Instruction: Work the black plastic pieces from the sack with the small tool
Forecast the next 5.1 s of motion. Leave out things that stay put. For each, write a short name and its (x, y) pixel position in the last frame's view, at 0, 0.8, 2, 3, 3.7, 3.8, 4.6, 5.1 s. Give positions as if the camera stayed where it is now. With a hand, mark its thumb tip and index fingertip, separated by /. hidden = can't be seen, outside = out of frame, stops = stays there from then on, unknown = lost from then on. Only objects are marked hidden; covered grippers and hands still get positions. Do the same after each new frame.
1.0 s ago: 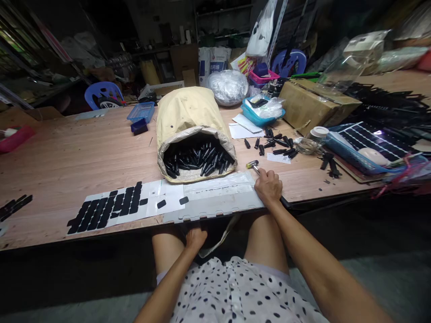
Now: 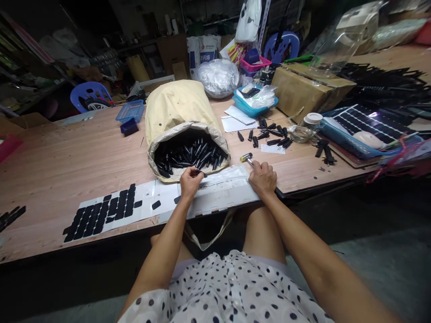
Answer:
small yellow-tipped hammer: (251, 163) (253, 165) (248, 167) (250, 165) (250, 165) (249, 165) (248, 165) (248, 173)
black plastic piece: (199, 172) (219, 187) (225, 186) hidden hidden hidden hidden hidden
black plastic piece: hidden hidden hidden hidden (186, 175) (185, 176) (224, 184) (225, 184)
left hand: (202, 174)/(200, 172) (220, 190)/(221, 186) (225, 190)/(226, 186) unknown
right hand: (253, 171)/(253, 163) (257, 173)/(251, 166) (254, 175)/(248, 168) (253, 172)/(252, 165) (252, 172)/(251, 165) (252, 172)/(251, 165) (251, 172)/(250, 165) (254, 179)/(246, 171)

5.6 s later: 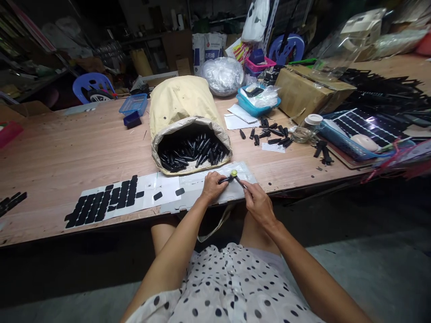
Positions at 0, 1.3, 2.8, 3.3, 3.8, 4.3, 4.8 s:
small yellow-tipped hammer: (240, 182) (254, 160) (252, 160) (252, 160) (252, 160) (251, 161) (244, 177)
black plastic piece: hidden hidden (173, 170) (171, 172) (184, 174) (222, 181) (223, 181)
left hand: (225, 182)/(227, 179) (211, 224)/(211, 222) (177, 172)/(172, 172) (174, 169)/(175, 175) (191, 170)/(189, 176) (221, 183)/(223, 179) (222, 183)/(224, 180)
right hand: (245, 190)/(236, 181) (257, 166)/(257, 162) (255, 167)/(255, 162) (254, 167)/(255, 162) (254, 166)/(254, 163) (255, 165)/(253, 162) (250, 183)/(242, 174)

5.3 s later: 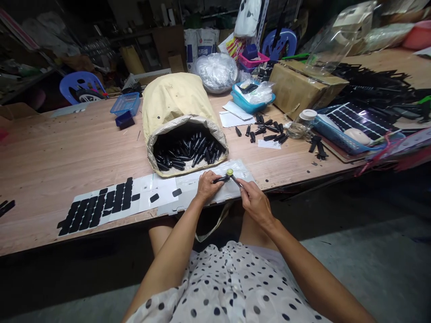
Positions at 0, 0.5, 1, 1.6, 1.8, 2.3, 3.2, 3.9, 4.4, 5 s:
small yellow-tipped hammer: (236, 180) (246, 162) (250, 159) (250, 159) (249, 159) (248, 159) (248, 159) (237, 177) (235, 181) (251, 160)
black plastic piece: (221, 179) (222, 179) (238, 215) hidden hidden hidden hidden hidden hidden hidden
black plastic piece: hidden hidden hidden hidden hidden (199, 158) (221, 180) stops
left hand: (221, 182)/(223, 178) (221, 183)/(223, 179) (233, 218)/(236, 213) (212, 220)/(212, 222) (213, 183)/(214, 187) (203, 158)/(203, 159) (219, 183)/(220, 180) stops
right hand: (242, 188)/(233, 179) (250, 171)/(245, 163) (253, 165)/(252, 159) (252, 165)/(252, 159) (252, 166)/(251, 159) (251, 165)/(251, 159) (253, 165)/(250, 159) (244, 184)/(234, 176) (240, 188)/(231, 179) (255, 167)/(250, 161)

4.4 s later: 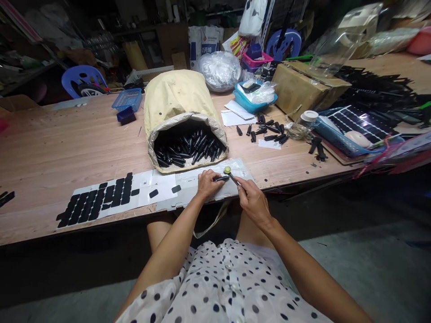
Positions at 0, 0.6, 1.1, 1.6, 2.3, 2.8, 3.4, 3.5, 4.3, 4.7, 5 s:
small yellow-tipped hammer: (234, 179) (251, 160) (249, 159) (249, 158) (249, 158) (247, 159) (240, 171) (234, 176) (241, 169) (252, 161) (251, 162)
black plastic piece: (221, 179) (221, 179) (230, 224) hidden hidden hidden hidden hidden hidden hidden hidden
black plastic piece: hidden hidden hidden hidden (179, 162) (216, 175) (219, 178) (218, 177) (221, 177) (221, 177) (220, 220)
left hand: (221, 182)/(222, 180) (222, 182)/(222, 180) (226, 222)/(228, 217) unknown
right hand: (239, 187)/(230, 178) (254, 167)/(249, 161) (251, 166)/(251, 159) (251, 166)/(251, 159) (250, 167)/(250, 160) (250, 166)/(249, 159) (245, 176)/(238, 168) (240, 182)/(232, 174) (246, 176)/(239, 168) (254, 168)/(252, 162) (253, 169)/(253, 163)

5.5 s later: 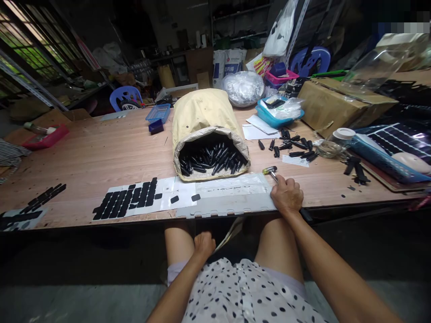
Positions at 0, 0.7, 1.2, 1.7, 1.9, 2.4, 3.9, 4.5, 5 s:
small yellow-tipped hammer: (274, 176) (271, 176) (272, 176) (271, 181) (258, 191) (251, 193) (276, 175) stops
black plastic piece: hidden (199, 169) (233, 188) (239, 188) (240, 190) (240, 189) hidden hidden hidden
black plastic piece: hidden hidden hidden hidden hidden hidden hidden (188, 170) (202, 176)
left hand: (213, 240)/(215, 238) (197, 172)/(200, 172) (231, 190)/(234, 187) (238, 191)/(242, 187) (239, 192)/(242, 188) (240, 192)/(243, 189) (222, 230)/(223, 232) (184, 173)/(188, 177) (207, 180)/(207, 176)
right hand: (275, 185)/(275, 178) (274, 185)/(274, 177) (274, 185)/(274, 177) (274, 188)/(268, 178) (264, 198)/(255, 188) (256, 203)/(247, 192) (278, 183)/(277, 177) stops

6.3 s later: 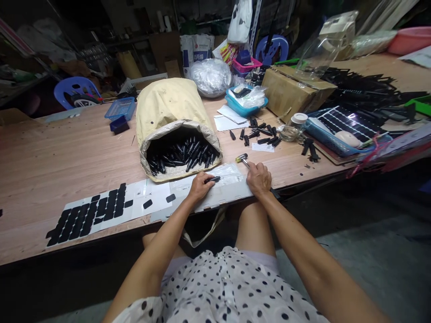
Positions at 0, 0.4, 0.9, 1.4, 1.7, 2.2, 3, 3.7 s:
small yellow-tipped hammer: (246, 163) (228, 180) (229, 181) (228, 178) (226, 177) (225, 181) (223, 184) (243, 163)
right hand: (250, 170)/(247, 164) (234, 185)/(226, 178) (233, 188)/(224, 180) (234, 185)/(225, 176) (231, 185)/(222, 175) (230, 188)/(221, 179) (229, 190)/(221, 181) (249, 171)/(246, 164)

